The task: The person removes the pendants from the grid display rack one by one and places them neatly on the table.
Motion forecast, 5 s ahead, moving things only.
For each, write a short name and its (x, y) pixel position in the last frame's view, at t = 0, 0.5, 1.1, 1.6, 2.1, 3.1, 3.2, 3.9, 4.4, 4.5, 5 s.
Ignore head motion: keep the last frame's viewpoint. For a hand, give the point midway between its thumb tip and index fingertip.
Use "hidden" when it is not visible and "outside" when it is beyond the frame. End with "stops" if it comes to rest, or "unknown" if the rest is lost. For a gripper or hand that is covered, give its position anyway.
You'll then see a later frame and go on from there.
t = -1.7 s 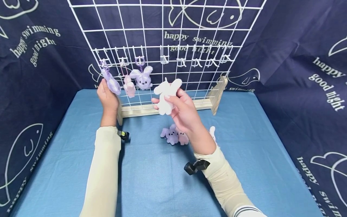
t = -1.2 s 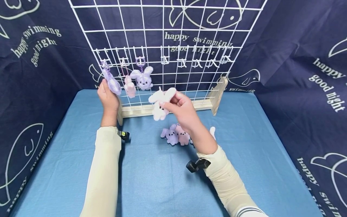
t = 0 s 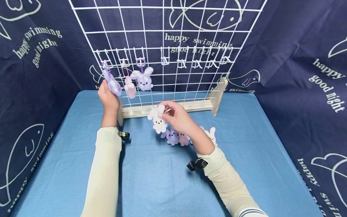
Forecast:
pink plush bunny pendant: (158, 121) (157, 127) (158, 130) (159, 134) (161, 136) (161, 139) stops
right hand: (161, 111) (160, 118) (161, 122) (160, 127) (162, 129) (162, 128) (162, 127) (155, 116) (152, 97) (156, 94) (155, 88)

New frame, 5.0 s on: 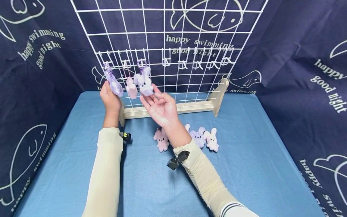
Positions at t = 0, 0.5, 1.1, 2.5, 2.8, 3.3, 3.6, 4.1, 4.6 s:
purple plush bunny pendant: (145, 83) (150, 90) (151, 93) (149, 101) (150, 105) (150, 111) (151, 117) (150, 127) (151, 136)
right hand: (156, 89) (156, 90) (156, 93) (152, 102) (153, 106) (157, 112) (153, 116) (152, 123) (151, 131)

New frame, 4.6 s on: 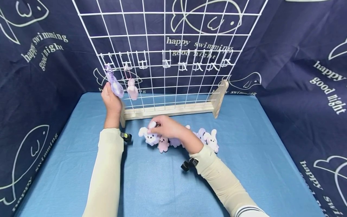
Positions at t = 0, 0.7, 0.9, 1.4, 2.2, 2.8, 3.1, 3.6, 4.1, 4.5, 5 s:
pink plush bunny pendant: (132, 90) (132, 90) (132, 90) (132, 90) (132, 90) (132, 87) (132, 86) (132, 99) (136, 104) (137, 108) (139, 113)
right hand: (151, 131) (151, 139) (151, 139) (151, 135) (141, 107) (129, 104) (130, 103) (139, 103) (144, 101) (149, 102) (149, 101)

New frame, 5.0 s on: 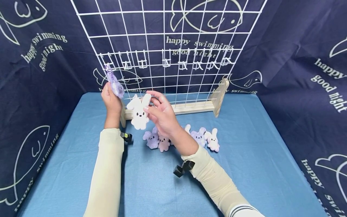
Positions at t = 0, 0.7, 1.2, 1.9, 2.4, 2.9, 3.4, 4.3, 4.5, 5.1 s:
pink plush bunny pendant: (139, 113) (139, 122) (138, 130) (141, 138) (143, 140) stops
right hand: (149, 100) (144, 110) (143, 118) (143, 127) (144, 129) (145, 129) (140, 118) (124, 103) (121, 103) (127, 101)

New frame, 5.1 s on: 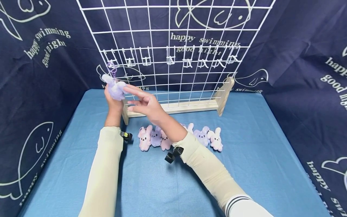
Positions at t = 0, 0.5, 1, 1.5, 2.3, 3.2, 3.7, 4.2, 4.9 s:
purple plush bunny pendant: (115, 89) (115, 87) (119, 89) (131, 96) (146, 125) (143, 131) (139, 132) (131, 142) (133, 145)
right hand: (130, 99) (135, 98) (142, 96) (148, 91) (143, 106) (139, 120) (135, 120) (132, 126) (124, 132)

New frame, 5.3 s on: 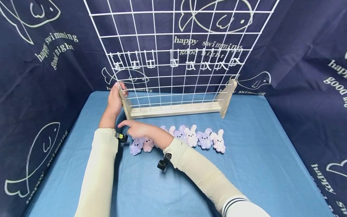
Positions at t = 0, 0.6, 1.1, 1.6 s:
right hand: (127, 130) (131, 120) (134, 120) (143, 140)

